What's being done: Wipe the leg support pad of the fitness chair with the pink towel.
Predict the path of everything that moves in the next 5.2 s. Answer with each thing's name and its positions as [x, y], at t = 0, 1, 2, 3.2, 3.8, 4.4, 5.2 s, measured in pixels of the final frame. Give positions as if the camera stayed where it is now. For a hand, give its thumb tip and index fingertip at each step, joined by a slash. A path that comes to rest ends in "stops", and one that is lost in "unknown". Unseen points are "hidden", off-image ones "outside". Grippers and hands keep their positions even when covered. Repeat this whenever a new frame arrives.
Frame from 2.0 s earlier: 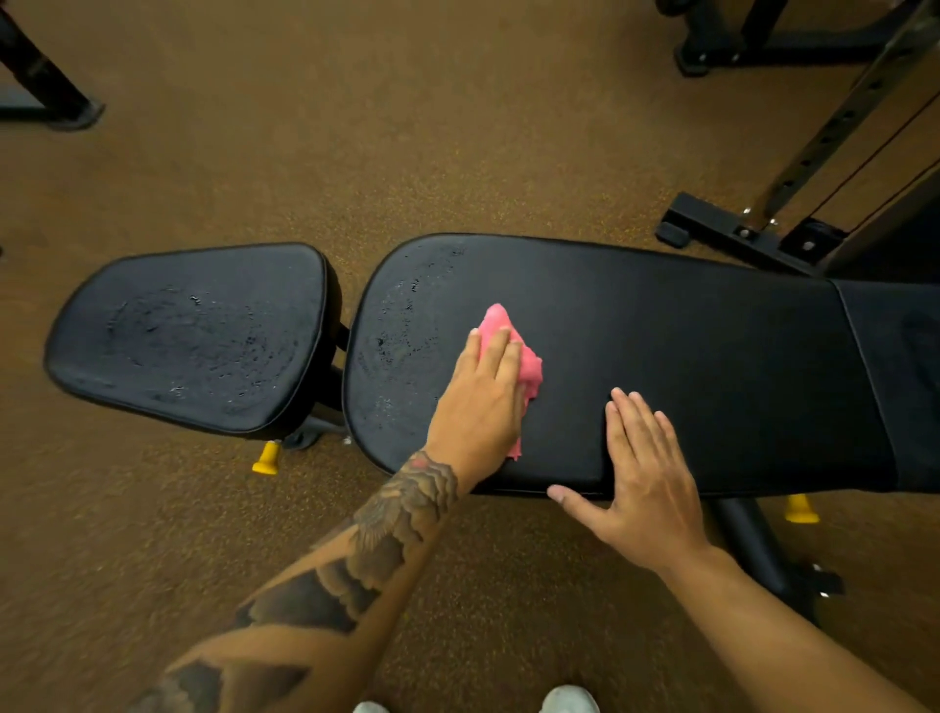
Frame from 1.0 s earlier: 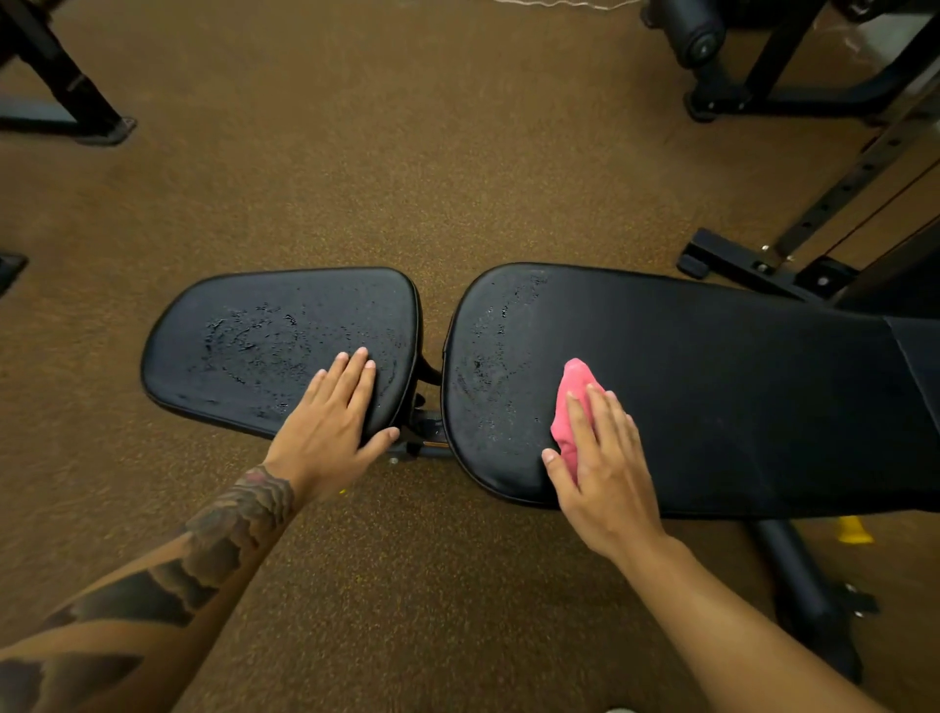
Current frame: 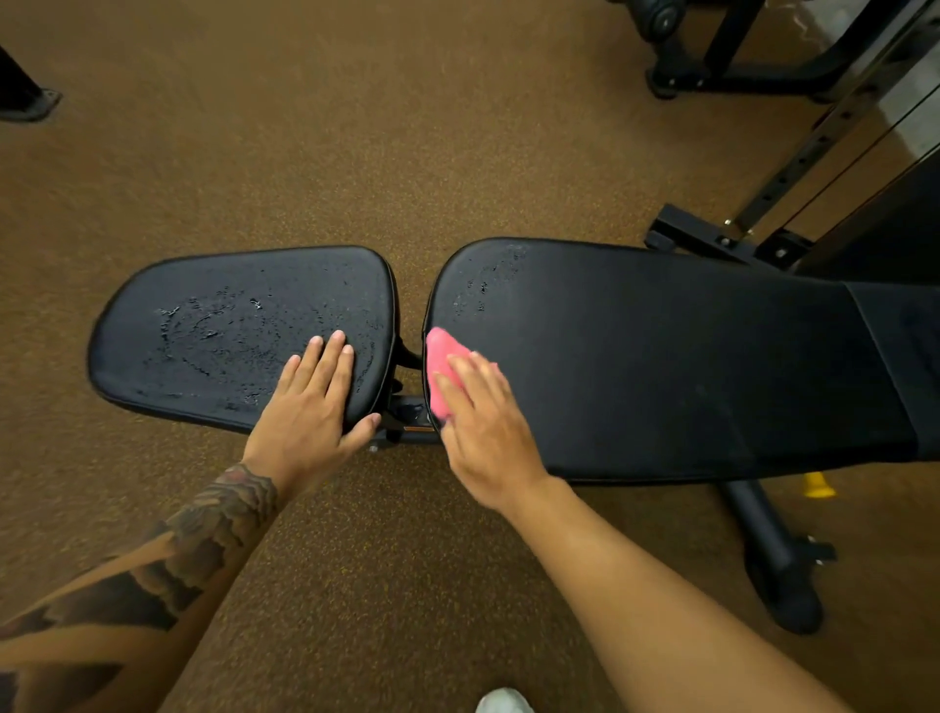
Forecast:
pink towel: [448, 370] [536, 370] [500, 252] [567, 340] [563, 415] [594, 436] [539, 431]
right hand: [453, 419]/[444, 375] [557, 412]/[537, 378] [500, 281]/[500, 252] [585, 379]/[567, 345] [587, 462]/[563, 421] [618, 488]/[594, 437] [566, 470]/[538, 434]

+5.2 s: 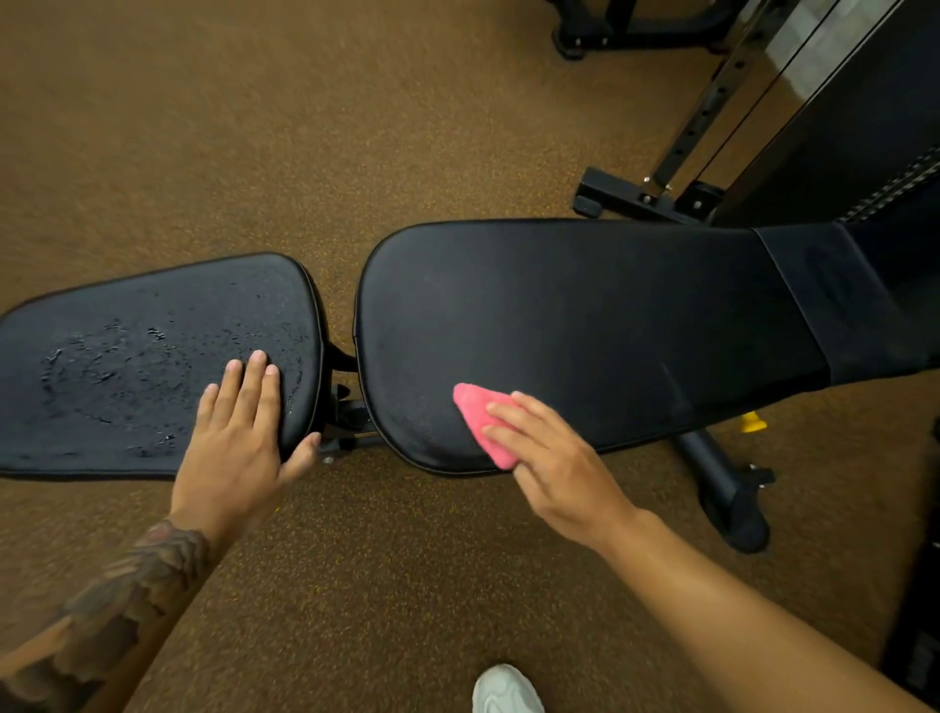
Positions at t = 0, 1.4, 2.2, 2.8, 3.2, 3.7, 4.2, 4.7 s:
pink towel: [488, 422] [353, 357] [235, 366] [298, 338] [171, 337] [278, 275] [286, 360] [244, 397]
left hand: [313, 436]/[266, 376] [224, 466]/[172, 391] [287, 405]/[259, 333] [318, 369]/[316, 328] [193, 352]/[183, 313] [279, 285]/[273, 253] [301, 391]/[305, 352] [261, 433]/[266, 389]
right hand: [519, 456]/[487, 425] [374, 398]/[354, 358] [292, 421]/[306, 361] [326, 451]/[335, 393] [325, 450]/[337, 394] [325, 452]/[337, 397] [325, 453]/[341, 395] [328, 454]/[344, 395]

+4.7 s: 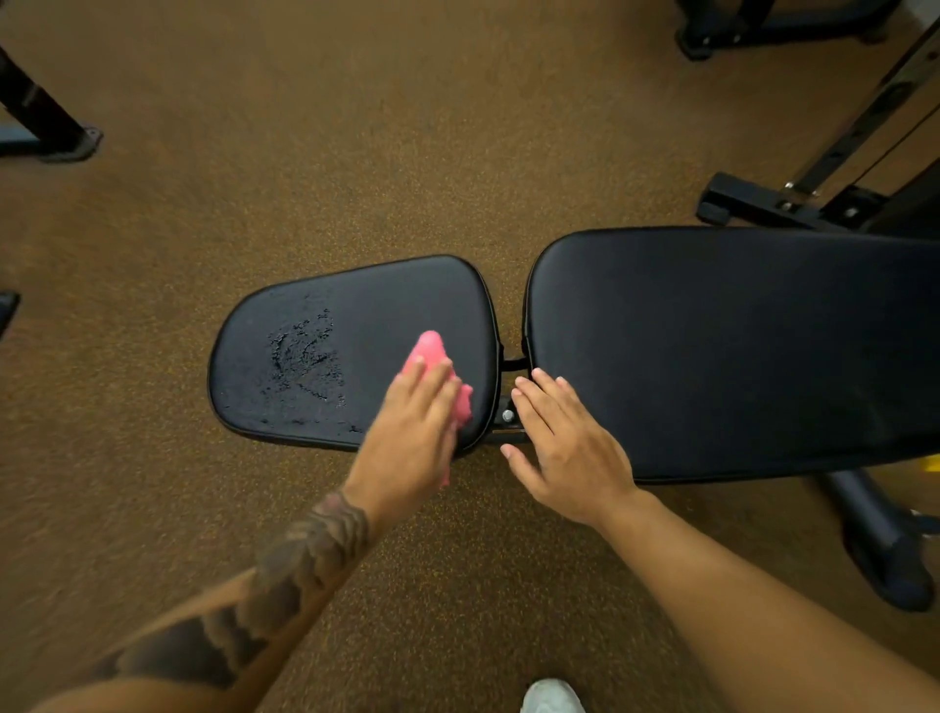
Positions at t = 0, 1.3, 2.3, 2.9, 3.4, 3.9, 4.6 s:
pink towel: [439, 385] [378, 336] [389, 368] [363, 355] [364, 354] [361, 346] [397, 367]
left hand: [456, 420]/[453, 380] [389, 350]/[379, 322] [414, 384]/[397, 338] [204, 365]/[174, 335] [229, 350]/[216, 332] [230, 352]/[213, 329] [208, 352]/[215, 329]
right hand: [508, 445]/[520, 391] [508, 440]/[524, 389] [504, 440]/[520, 387] [344, 404]/[360, 355] [358, 407]/[364, 362] [350, 384]/[362, 336] [398, 410]/[402, 365]

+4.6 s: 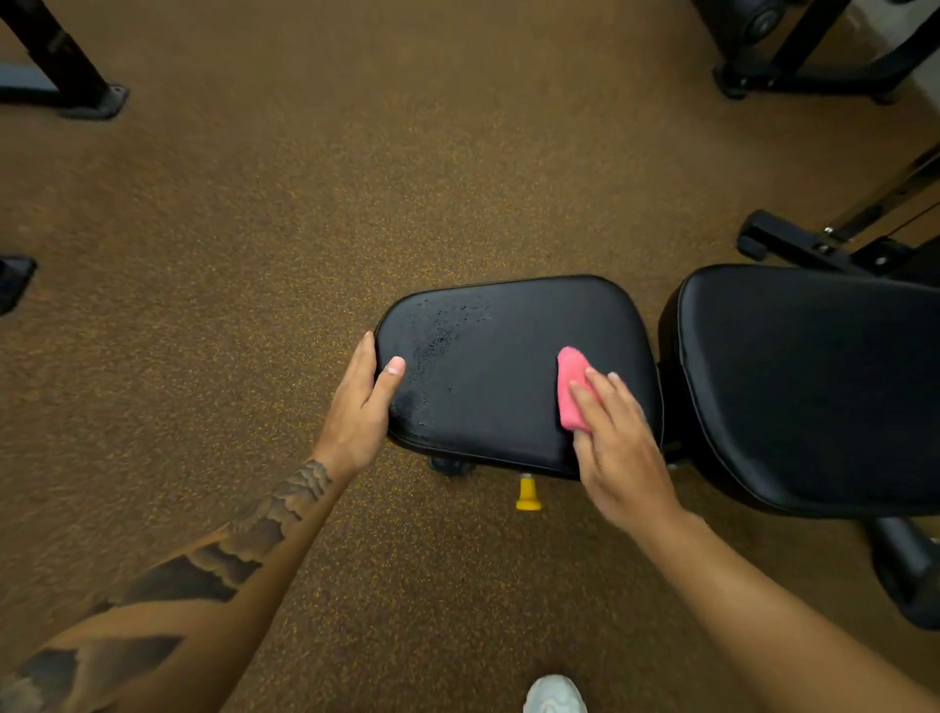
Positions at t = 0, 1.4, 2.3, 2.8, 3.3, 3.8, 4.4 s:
pink towel: [576, 388] [551, 330] [438, 297] [490, 312] [511, 400] [458, 438] [469, 448]
left hand: [396, 360]/[370, 332] [434, 450]/[371, 332] [437, 449]/[384, 332] [433, 452]/[374, 334] [433, 453]/[378, 332] [430, 458]/[387, 334] [423, 471]/[383, 340]
right hand: [581, 432]/[575, 386] [553, 369]/[554, 326] [444, 329]/[441, 282] [497, 346]/[493, 311] [534, 442]/[512, 398] [497, 468]/[460, 438] [504, 475]/[472, 450]

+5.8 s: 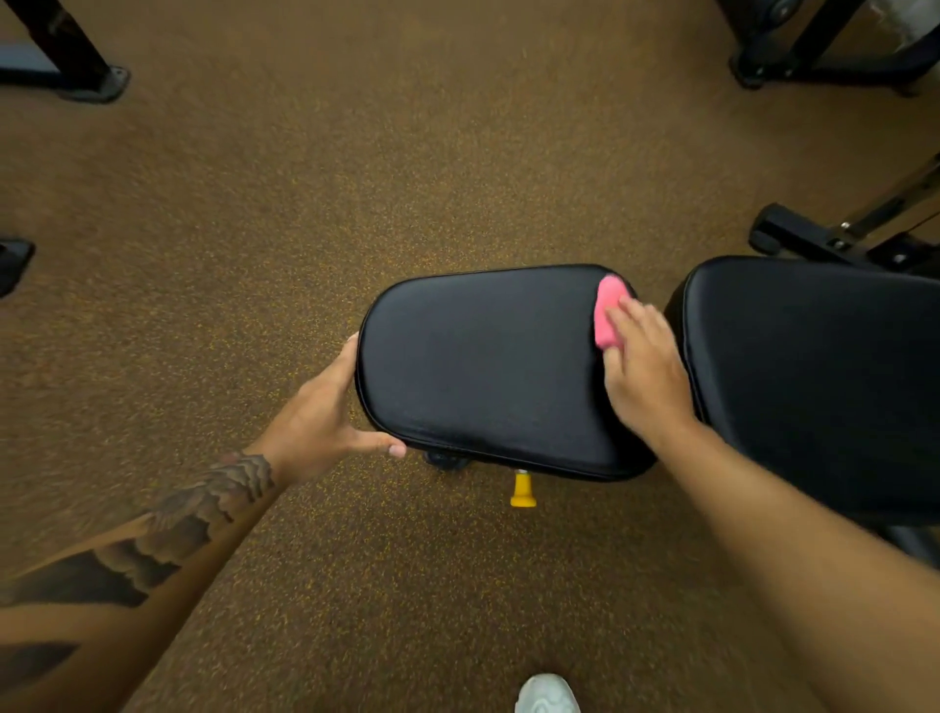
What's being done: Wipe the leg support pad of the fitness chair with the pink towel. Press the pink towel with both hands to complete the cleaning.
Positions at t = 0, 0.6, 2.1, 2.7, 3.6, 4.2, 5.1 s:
pink towel: [611, 310] [438, 415] [574, 344] outside outside outside outside
left hand: [415, 452]/[385, 321] [416, 454]/[388, 326] [566, 361]/[584, 325] outside outside outside outside
right hand: [614, 344]/[612, 309] [480, 450]/[441, 417] [596, 379]/[595, 333] outside outside outside outside

